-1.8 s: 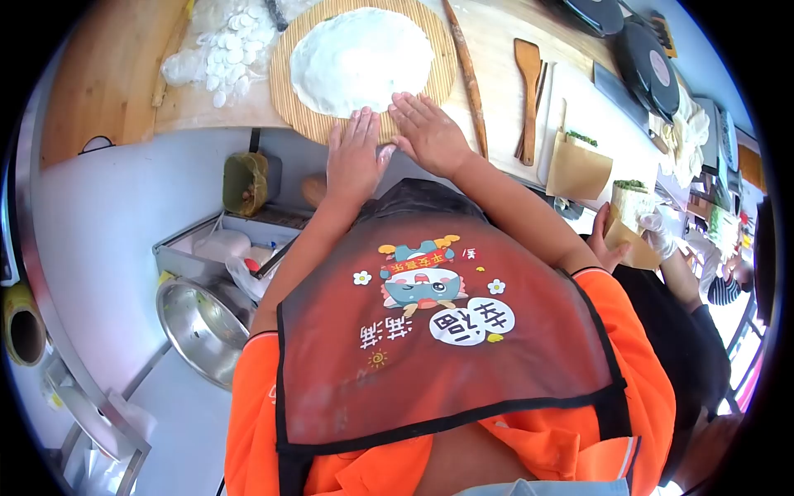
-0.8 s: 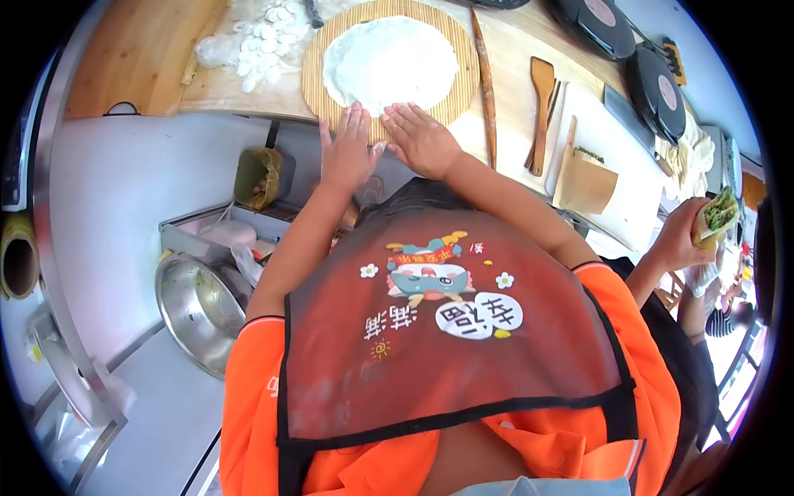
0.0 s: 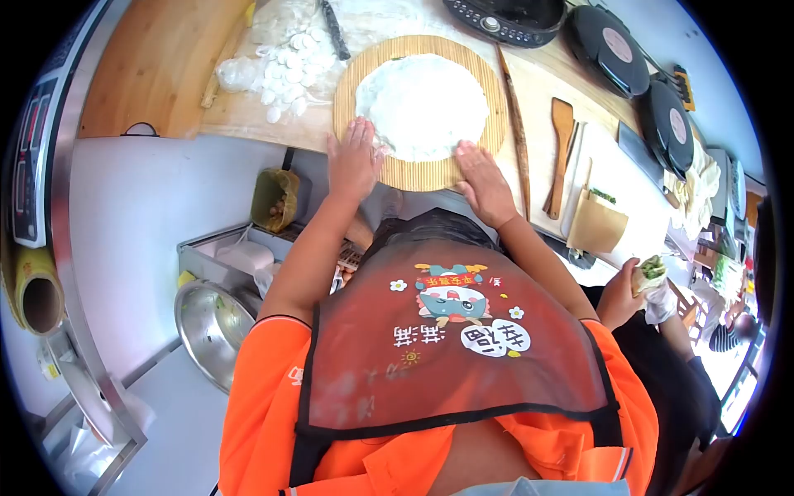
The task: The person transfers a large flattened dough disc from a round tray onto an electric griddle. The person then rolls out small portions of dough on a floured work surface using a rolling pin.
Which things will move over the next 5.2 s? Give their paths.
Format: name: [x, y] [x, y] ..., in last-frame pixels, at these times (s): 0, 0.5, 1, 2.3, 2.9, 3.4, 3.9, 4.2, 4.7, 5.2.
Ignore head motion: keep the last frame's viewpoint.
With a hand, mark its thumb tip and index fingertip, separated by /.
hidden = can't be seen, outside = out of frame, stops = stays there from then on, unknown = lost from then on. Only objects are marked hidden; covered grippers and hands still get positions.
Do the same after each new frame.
left hand: [382, 147]/[365, 123] [384, 96]/[367, 77] [407, 75]/[401, 56] [470, 87]/[470, 73] [427, 43]/[429, 42] [428, 59]/[425, 58] [420, 50]/[426, 51] [414, 58]/[411, 59] [428, 59]/[420, 59] [404, 61]/[396, 61]
right hand: [463, 180]/[462, 147] [469, 162]/[477, 130] [469, 162]/[477, 129] [474, 161]/[485, 131] [486, 144]/[490, 123] [479, 68]/[473, 63] [449, 60]/[451, 60] [456, 64]/[462, 70] [458, 68]/[465, 75] [466, 75]/[476, 85]

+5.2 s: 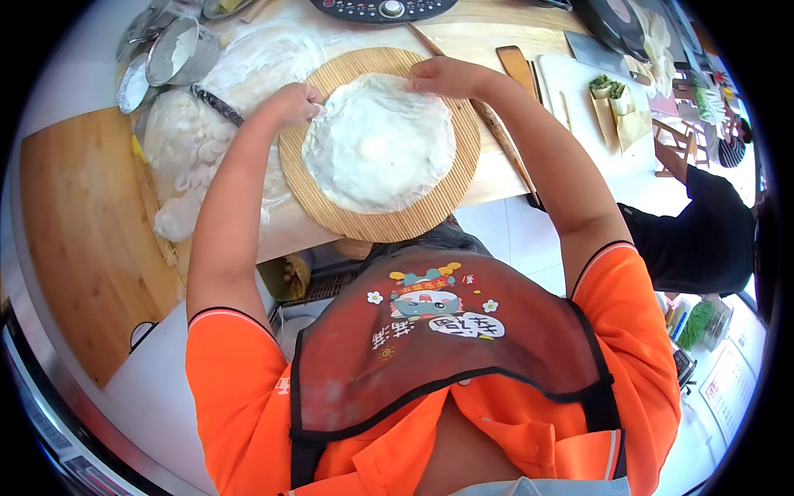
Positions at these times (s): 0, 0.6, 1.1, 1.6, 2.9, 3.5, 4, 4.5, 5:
round bamboo tray: [380, 144] [380, 144] [380, 144] [380, 144] [380, 144] [380, 144] [380, 144] [375, 145] [401, 147]
large flattened dough disc: [378, 144] [379, 144] [379, 144] [377, 144] [377, 147] [377, 146] [378, 146] [376, 145] [405, 148]
left hand: [327, 106]/[318, 109] [319, 115]/[315, 124] [317, 133]/[308, 141] [317, 143]/[312, 148] [317, 172]/[320, 177] [344, 196]/[338, 198] [339, 215]/[329, 209] [366, 234]/[363, 226] [375, 269]/[362, 239]
right hand: [406, 89]/[418, 89] [428, 106]/[444, 112] [442, 128]/[459, 134] [448, 136]/[455, 142] [435, 160]/[439, 171] [430, 166]/[433, 165] [440, 166]/[444, 166] [474, 153]/[477, 143] [532, 177]/[516, 161]

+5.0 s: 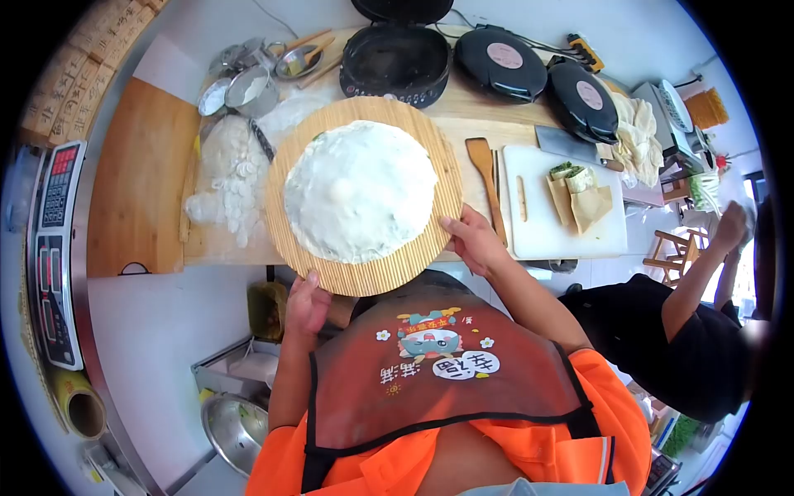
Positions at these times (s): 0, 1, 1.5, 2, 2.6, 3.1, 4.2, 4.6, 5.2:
round bamboo tray: [363, 196] [384, 93] [387, 73] [389, 65] [351, 149] [259, 418] [152, 372] hidden [32, 343]
large flattened dough disc: [360, 191] [387, 60] [392, 47] [393, 46] [393, 63] stops
left hand: [316, 272]/[317, 253] [319, 104]/[327, 102] [323, 70]/[327, 70] [323, 60]/[328, 60] [275, 181]/[288, 171] [317, 458]/[310, 447] outside/[205, 494] unknown
right hand: [442, 216]/[434, 206] [432, 109]/[429, 106] [436, 79]/[430, 81] [445, 64]/[436, 66] [437, 156]/[429, 160] [346, 299]/[345, 297] [326, 286]/[322, 280] [243, 285]/[242, 285] [448, 225]/[454, 202]

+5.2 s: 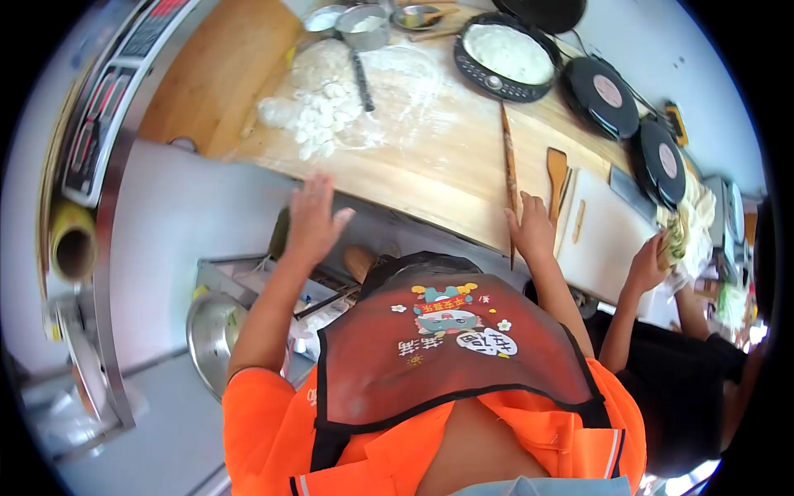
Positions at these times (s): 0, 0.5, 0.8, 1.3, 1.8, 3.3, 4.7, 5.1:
long tapered wooden rolling pin: [511, 174] [502, 109] [521, 110] [539, 121] [538, 127] [540, 147] [554, 140] [549, 150]
green electric griddle lid: [546, 12] [546, 12] [546, 12] [546, 12] [546, 12] outside [497, 46] [497, 46]
left hand: [347, 214]/[328, 177] [420, 126]/[423, 99] [447, 31]/[446, 12] [502, 35]/[486, 27] outside outside [391, 156]/[371, 129] [352, 156]/[322, 134]
right hand: [512, 213]/[524, 194] [513, 206]/[524, 192] [519, 206]/[532, 192] [521, 205]/[535, 188] [522, 204]/[536, 188] [530, 204]/[539, 195] [549, 177]/[560, 176] [500, 192]/[506, 174]

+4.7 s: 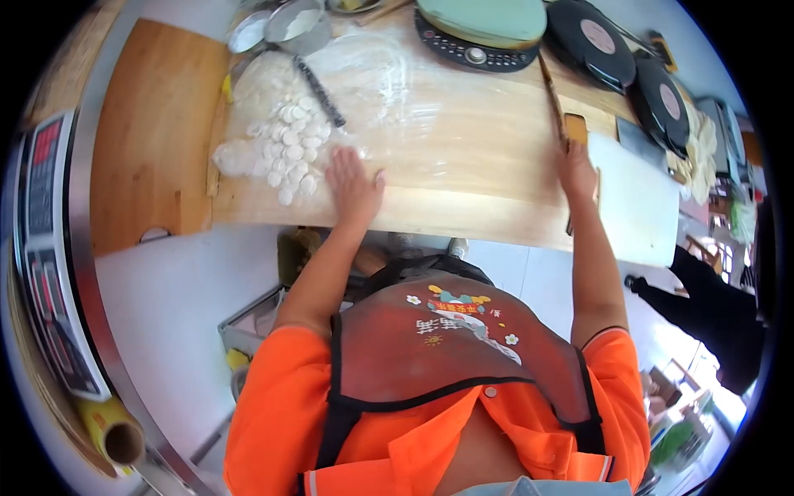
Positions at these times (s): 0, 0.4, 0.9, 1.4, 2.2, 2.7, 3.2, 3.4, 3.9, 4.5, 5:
long tapered wooden rolling pin: [555, 105] [556, 128] stops
short black marbled rolling pin: [319, 91] [319, 91] [304, 80] [372, 96] [436, 115] [496, 127] [523, 116] [524, 117] [525, 120] [525, 166] [522, 170]
small plastic bag of dough: [238, 157] [238, 157] [238, 157] [238, 157] [219, 137] stops
pile of small dough rounds: [290, 146] [290, 146] [290, 146] [359, 121] [362, 129] [388, 125] [397, 113] stops
left hand: [382, 174]/[350, 149] [338, 186]/[296, 174] [300, 159]/[263, 145] [368, 143]/[345, 116] [234, 131]/[227, 120] [389, 164]/[370, 117] [297, 26]/[300, 24] [308, 31]/[313, 30] [326, 125]/[328, 96] [429, 207]/[432, 180] [383, 162]/[381, 149]
right hand: [560, 152]/[570, 147] [516, 188]/[519, 166] [319, 104]/[319, 82] [411, 118]/[394, 97] [456, 152]/[454, 121] [510, 170]/[513, 140] [527, 151]/[538, 135] [527, 150]/[538, 135] [526, 151]/[539, 137] [532, 200]/[541, 189] [531, 205]/[540, 192]

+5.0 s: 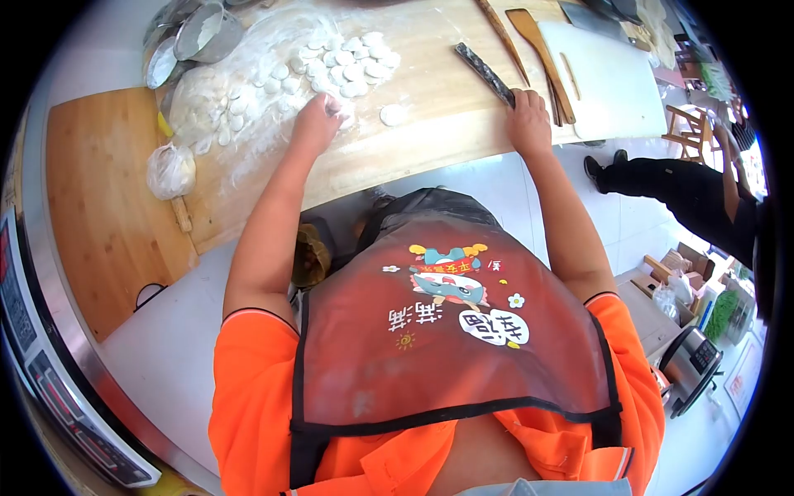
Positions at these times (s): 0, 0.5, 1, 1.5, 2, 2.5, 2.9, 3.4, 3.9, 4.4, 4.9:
short black marbled rolling pin: [488, 76] [487, 77] [503, 58] [496, 86] [450, 143] [447, 134] stops
small dough round: [393, 114] [393, 114] [393, 114] [393, 114] [409, 120] stops
left hand: [342, 119]/[335, 108] [391, 110]/[383, 101] [420, 71]/[411, 54] [394, 92]/[395, 73] [402, 123]/[399, 110] [398, 127]/[397, 112] [393, 121]/[393, 106] stops
right hand: [511, 107]/[514, 91] [511, 108]/[514, 92] [518, 86]/[525, 74] [528, 114]/[521, 94] [437, 137]/[445, 108] [429, 119]/[440, 89] stops

